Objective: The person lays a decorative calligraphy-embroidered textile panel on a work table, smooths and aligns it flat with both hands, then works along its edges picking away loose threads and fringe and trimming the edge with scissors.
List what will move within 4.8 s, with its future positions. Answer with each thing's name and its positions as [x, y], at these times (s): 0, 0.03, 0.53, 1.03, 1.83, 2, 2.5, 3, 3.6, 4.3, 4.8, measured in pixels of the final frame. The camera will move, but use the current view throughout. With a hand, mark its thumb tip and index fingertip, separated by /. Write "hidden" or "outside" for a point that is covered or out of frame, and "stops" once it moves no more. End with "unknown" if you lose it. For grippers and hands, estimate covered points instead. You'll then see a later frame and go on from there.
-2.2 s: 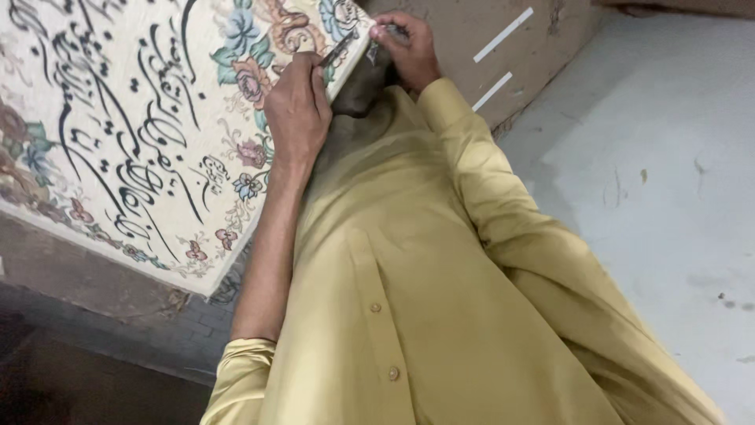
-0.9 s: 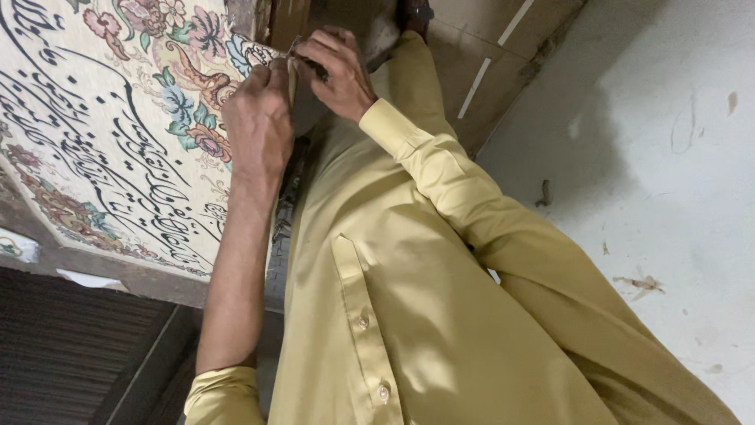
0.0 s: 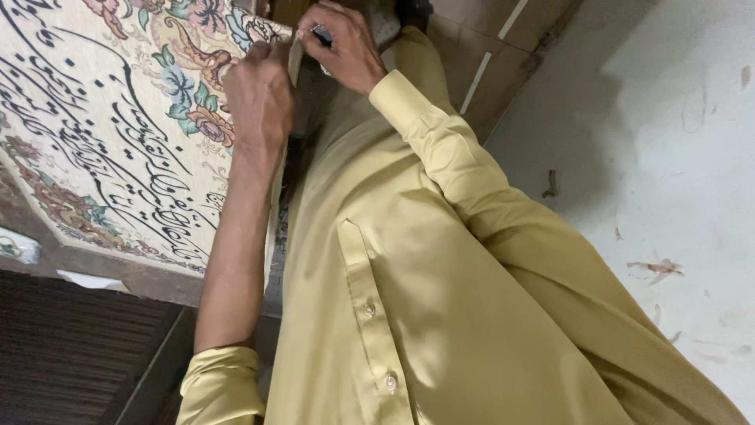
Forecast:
calligraphy textile panel with floral border: [124, 124] [126, 125] [130, 141] [125, 168] [132, 157] [131, 158] [135, 157] [132, 160] [148, 176] [160, 209] [162, 194]
cream fabric edge strip: [295, 57] [297, 54] [299, 56] [296, 68] [292, 85] [294, 84] [294, 89] [298, 93] [314, 119] [288, 158] [292, 156]
small metal scissors: [321, 38] [321, 35] [330, 29] [325, 49] [317, 78] [316, 79] [318, 78] [326, 78] [351, 87] [302, 153] [309, 146]
thin dark cutting blade: hidden hidden hidden hidden [291, 66] [293, 64] hidden hidden hidden [284, 149] hidden
left hand: [270, 59]/[285, 42] [271, 60]/[282, 44] [277, 95]/[282, 72] [245, 111]/[243, 98] [278, 97]/[277, 75] [279, 103]/[281, 80] [281, 114]/[281, 88] [277, 131]/[282, 111] [278, 179]/[279, 160] [277, 167]/[276, 156] [276, 174]/[280, 162]

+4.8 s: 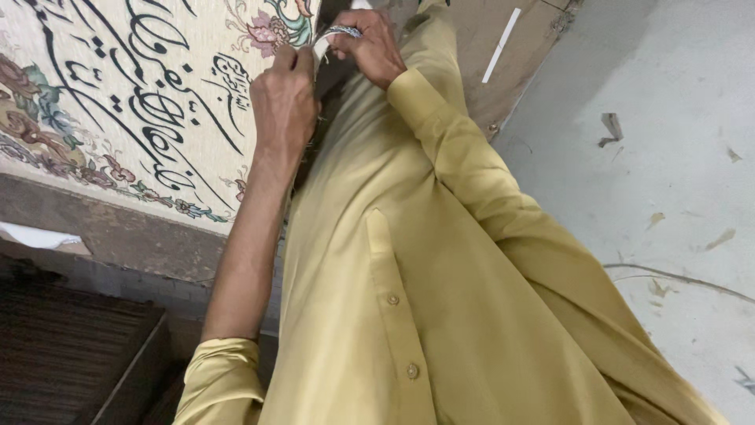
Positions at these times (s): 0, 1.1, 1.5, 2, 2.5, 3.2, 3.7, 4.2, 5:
calligraphy textile panel with floral border: [142, 77] [170, 126] [177, 145] [195, 155] [194, 166] [195, 161] [204, 171] [217, 178] [240, 197]
cream fabric edge strip: [322, 45] [337, 94] [363, 76] [377, 92] [392, 108] [321, 138] [324, 146] [331, 154] [315, 189]
small metal scissors: [344, 31] [316, 103] [307, 125] [326, 119] [336, 122] [336, 121] [345, 118] [357, 115] hidden
thin dark cutting blade: hidden hidden [271, 152] [286, 143] [317, 126] [319, 116] hidden hidden hidden
left hand: [298, 74]/[305, 55] [288, 166]/[290, 146] [260, 182]/[258, 167] [277, 165]/[275, 152] [305, 146]/[305, 136] [302, 152]/[307, 141] [294, 177]/[302, 166] [294, 211]/[301, 201] [299, 214]/[299, 199]
right hand: [324, 34]/[326, 41] [368, 36]/[372, 40] [295, 138]/[292, 90] [302, 133]/[310, 115] [316, 129]/[327, 123] [318, 128]/[327, 118] [331, 125]/[339, 118] [342, 128]/[350, 102] [309, 193]/[312, 184]

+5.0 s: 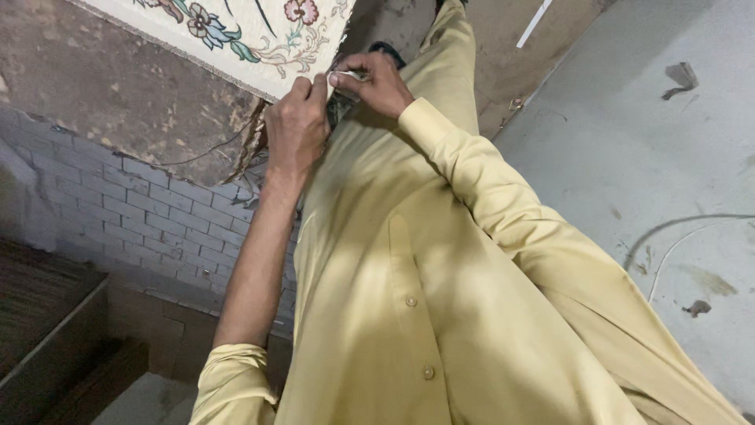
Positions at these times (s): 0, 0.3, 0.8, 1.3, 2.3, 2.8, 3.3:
calligraphy textile panel with floral border: [248, 26] [251, 32] [251, 32] [254, 36] [232, 8] outside outside
cream fabric edge strip: [339, 78] [337, 77] [339, 82] [329, 92] [339, 96] [331, 107] [332, 110]
left hand: [316, 96]/[320, 74] [309, 101]/[319, 85] [311, 115]/[321, 94] [299, 113]/[312, 90] [303, 111]/[311, 99] [291, 136]/[299, 108] [275, 143]/[277, 128]
right hand: [331, 80]/[335, 73] [335, 75]/[338, 69] [340, 81]/[342, 71] [317, 89]/[318, 88] [328, 100]/[329, 95] [337, 109]/[336, 103] [342, 112]/[340, 105]

